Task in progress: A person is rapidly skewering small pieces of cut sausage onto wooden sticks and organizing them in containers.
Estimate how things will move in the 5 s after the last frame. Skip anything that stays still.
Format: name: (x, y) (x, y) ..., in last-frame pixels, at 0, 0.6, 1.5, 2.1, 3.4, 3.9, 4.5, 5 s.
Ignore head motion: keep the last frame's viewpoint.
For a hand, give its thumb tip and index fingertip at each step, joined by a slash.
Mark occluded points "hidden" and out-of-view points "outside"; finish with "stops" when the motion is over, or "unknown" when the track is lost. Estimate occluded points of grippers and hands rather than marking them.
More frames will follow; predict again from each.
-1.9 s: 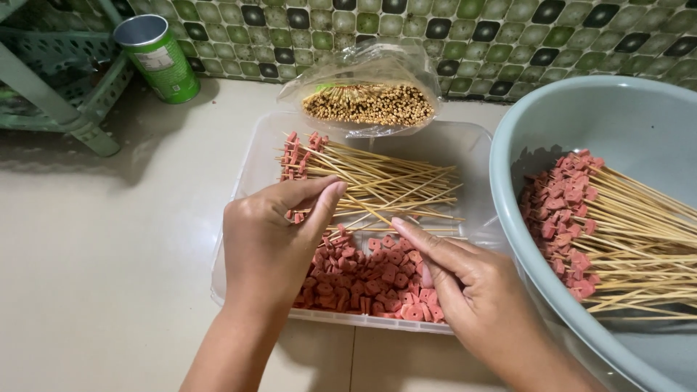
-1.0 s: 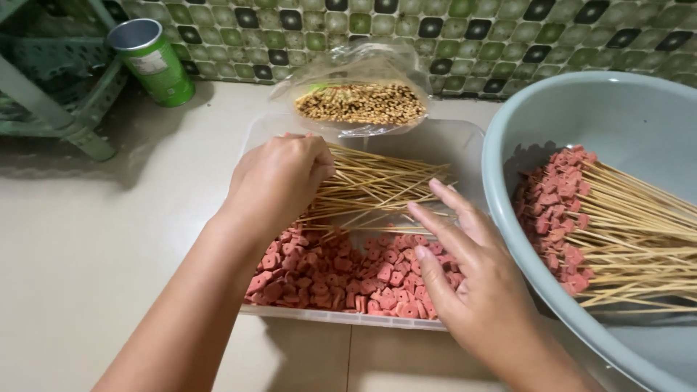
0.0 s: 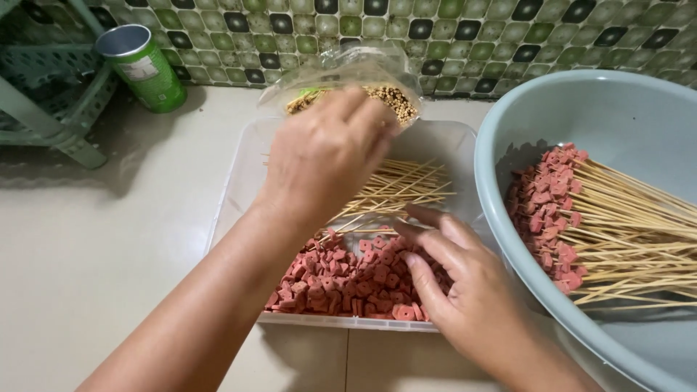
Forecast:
wooden skewer: hidden hidden hidden hidden (423, 217) (403, 219) stops
left hand: (388, 118)/(374, 118) (343, 119)/(348, 119) (357, 104)/(349, 99) (366, 95)/(366, 103) (367, 213)/(361, 210) (362, 230)/(365, 227) (339, 224)/(337, 222) (352, 243)/(349, 241)
right hand: (413, 264)/(397, 238) (412, 266)/(397, 238) (415, 265)/(396, 245) (414, 266)/(398, 246) (439, 236)/(411, 213) (425, 247)/(399, 226) stops

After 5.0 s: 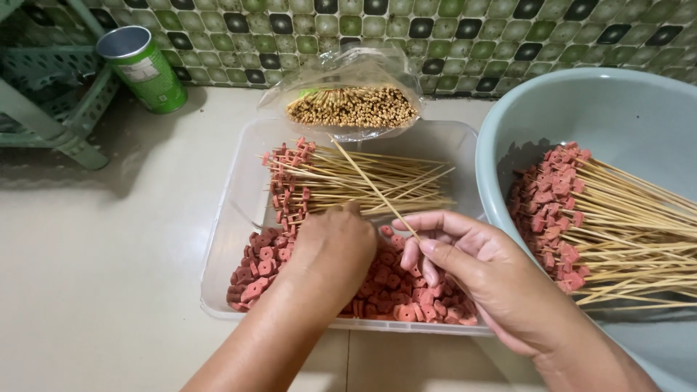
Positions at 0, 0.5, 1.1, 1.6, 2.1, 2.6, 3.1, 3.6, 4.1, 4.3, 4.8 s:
wooden skewer: (401, 219) (402, 218) (401, 219) (401, 218) (401, 220) (400, 220) (400, 220) (387, 224) (386, 227) stops
left hand: (353, 244)/(350, 242) (366, 246)/(374, 232) (370, 252)/(373, 243) (377, 259)/(383, 243) (380, 279)/(384, 255) (374, 291)/(384, 253) (375, 282)/(391, 246) (349, 202)/(344, 170) (319, 178)/(310, 155) (317, 174)/(307, 153) (325, 180)/(313, 154)
right hand: (427, 250)/(401, 229) (427, 250)/(400, 229) (426, 249)/(400, 229) (426, 249)/(399, 228) (426, 252)/(400, 230) (427, 252)/(400, 231) (427, 252)/(400, 231) (418, 263)/(393, 221) (417, 263)/(387, 226) stops

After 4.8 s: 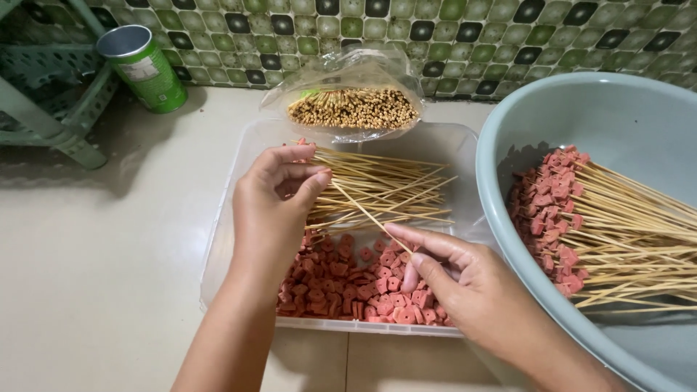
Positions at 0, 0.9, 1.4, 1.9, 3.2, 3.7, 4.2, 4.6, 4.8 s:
wooden skewer: (388, 232) (385, 228) (369, 178) (368, 177) hidden hidden hidden hidden hidden
wooden skewer: hidden hidden hidden hidden hidden (431, 180) (416, 215) (419, 219) (397, 215)
left hand: (325, 180)/(314, 154) (351, 208)/(353, 177) (320, 157)/(316, 154) (317, 166)/(310, 155) (378, 105)/(371, 107) (495, 235)/(500, 224) (526, 323)/(493, 278) (380, 246)/(375, 253) (370, 268)/(376, 261)
right hand: (417, 264)/(388, 230) (417, 265)/(389, 230) (422, 257)/(404, 218) (420, 257)/(401, 225) (417, 261)/(395, 238) (467, 245)/(441, 222) (455, 256)/(429, 229) (434, 251)/(418, 200) (428, 253)/(407, 218)

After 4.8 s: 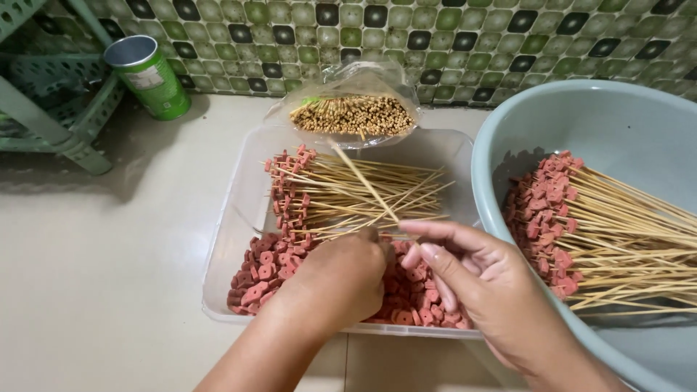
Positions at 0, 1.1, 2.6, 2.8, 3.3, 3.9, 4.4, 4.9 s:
wooden skewer: (397, 221) (396, 227) (372, 229) (374, 229) (376, 229) (374, 227) (371, 197) hidden
left hand: (371, 273)/(376, 265) (374, 276)/(389, 274) (308, 187)/(296, 166) (312, 190)/(300, 170) (321, 189)/(324, 174) (322, 213)/(326, 210) (325, 174)/(324, 183) (323, 169)/(323, 173)
right hand: (427, 258)/(407, 224) (425, 259)/(410, 213) (432, 284)/(394, 234) (432, 286)/(396, 236) (432, 284)/(397, 236) (431, 275)/(404, 234) (423, 274)/(408, 229) (420, 275)/(405, 242)

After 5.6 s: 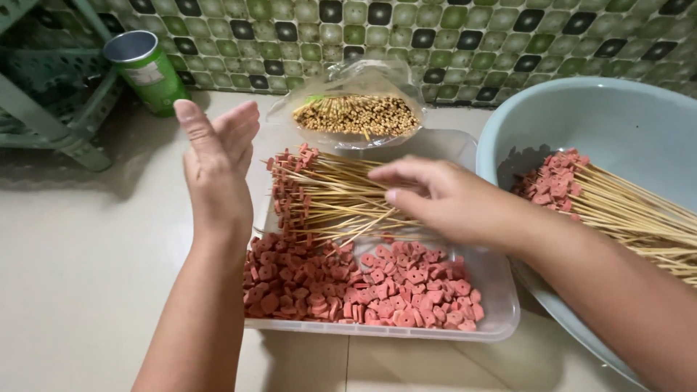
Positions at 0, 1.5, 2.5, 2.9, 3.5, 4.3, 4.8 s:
bunch of sausage skewers: (351, 180) (342, 171) (327, 150) (436, 120) (613, 166) (629, 186) (603, 194)
left hand: (176, 115)/(256, 105) (207, 103)/(260, 107) (178, 79)/(269, 66) (325, 31)/(390, 30) (537, 116)/(530, 90) (555, 146)/(576, 129) (356, 158)/(372, 146)
right hand: (392, 200)/(371, 178) (374, 177)/(363, 164) (380, 171)/(362, 172) (459, 148)/(462, 158) (610, 180)/(591, 179) (615, 189)/(597, 159) (448, 252)/(452, 238)

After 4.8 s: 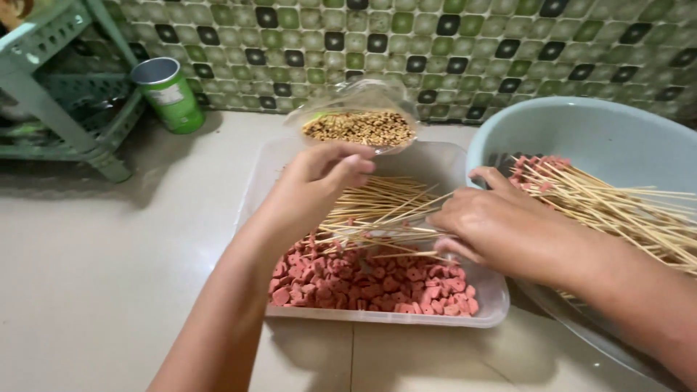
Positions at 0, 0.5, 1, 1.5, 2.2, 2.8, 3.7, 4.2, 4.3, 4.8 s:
bunch of sausage skewers: hidden hidden (345, 227) (345, 227) (346, 226) (338, 213) (366, 187) (640, 150) (664, 166) (640, 213)
left hand: (358, 164)/(373, 154) (274, 178)/(289, 166) (262, 174)/(274, 157) (258, 172)/(267, 154) (259, 172)/(268, 155) (238, 165)/(250, 150) (286, 109)/(346, 134) (573, 101)/(584, 96) (591, 120)/(600, 115) (575, 170)/(579, 155)
right hand: (443, 251)/(446, 239) (436, 224)/(427, 220) (431, 263)/(435, 268) (390, 228)/(373, 229) (369, 244)/(360, 227) (356, 228)/(356, 231) (374, 217)/(378, 225) (619, 180)/(596, 177) (641, 189)/(620, 182) (619, 203)/(598, 175)

